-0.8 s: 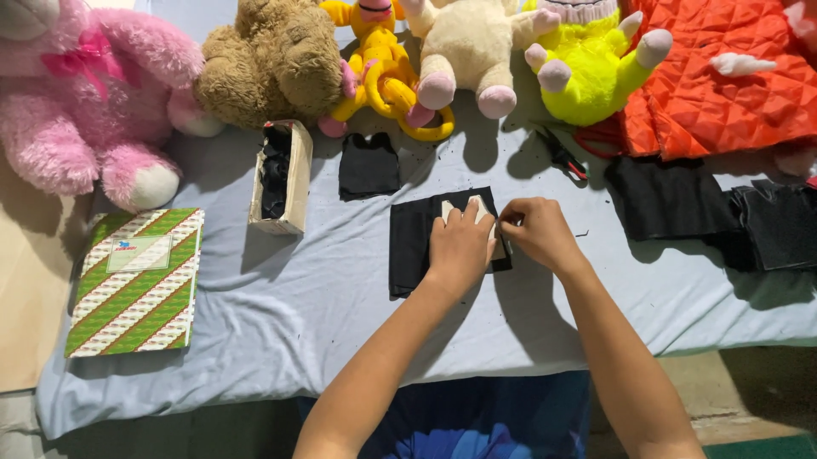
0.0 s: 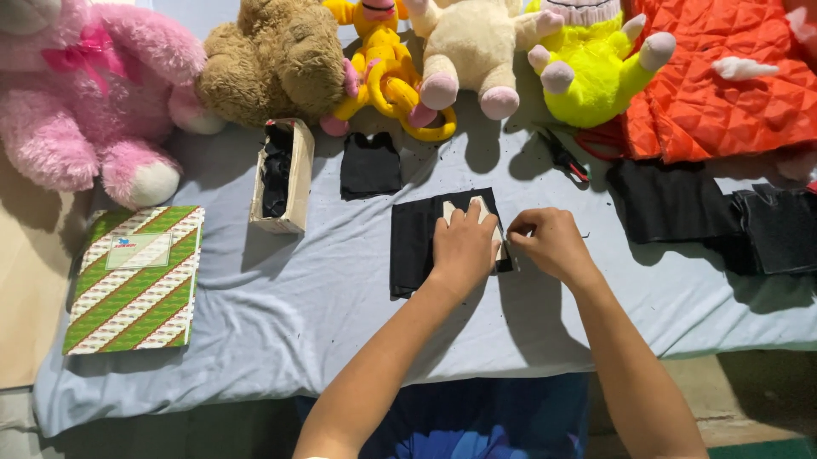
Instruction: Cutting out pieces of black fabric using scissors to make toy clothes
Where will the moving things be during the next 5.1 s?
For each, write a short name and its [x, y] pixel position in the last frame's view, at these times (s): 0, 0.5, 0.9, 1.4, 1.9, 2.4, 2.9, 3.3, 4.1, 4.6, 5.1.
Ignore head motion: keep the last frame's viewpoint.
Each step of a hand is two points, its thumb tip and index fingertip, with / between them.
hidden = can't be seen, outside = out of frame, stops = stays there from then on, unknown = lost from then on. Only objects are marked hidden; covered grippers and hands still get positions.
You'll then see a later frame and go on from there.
left hand: [495, 244]/[489, 225] [495, 244]/[489, 226] [494, 244]/[489, 226] [485, 254]/[487, 233] [484, 254]/[488, 227] [474, 255]/[486, 229] [453, 251]/[481, 244] [447, 250]/[483, 232] [446, 250]/[482, 236] [436, 251]/[475, 234] [443, 258]/[480, 244]
right hand: [505, 236]/[510, 234] [506, 238]/[511, 236] [517, 259]/[511, 252] [515, 256]/[503, 251] [510, 262]/[504, 258] [507, 265]/[504, 261] [478, 268]/[473, 265] [465, 272]/[456, 267] [495, 265]/[491, 262] [452, 270]/[451, 272] [472, 269]/[463, 268]

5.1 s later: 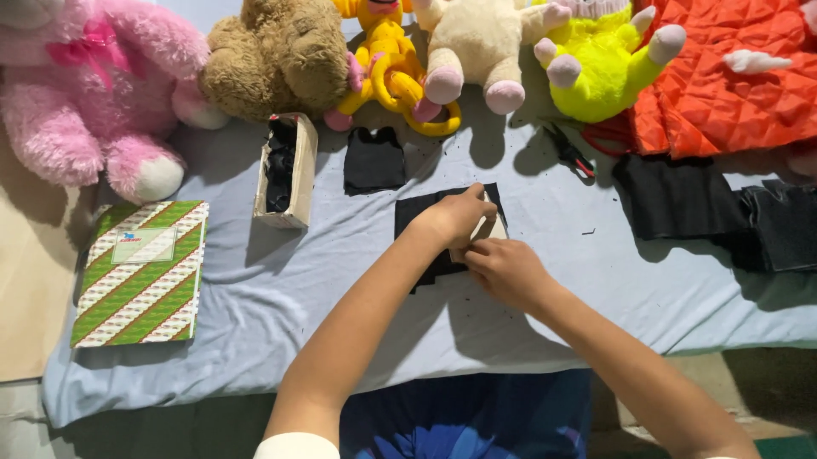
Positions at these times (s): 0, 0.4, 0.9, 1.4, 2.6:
left hand: [446, 253]/[484, 238] [459, 236]/[492, 226] [488, 264]/[488, 227] [501, 274]/[497, 257] [497, 257]/[496, 218]
right hand: [475, 263]/[467, 263] [546, 247]/[535, 243] [495, 203]/[491, 196] [451, 214]/[447, 212] [455, 188]/[451, 188]

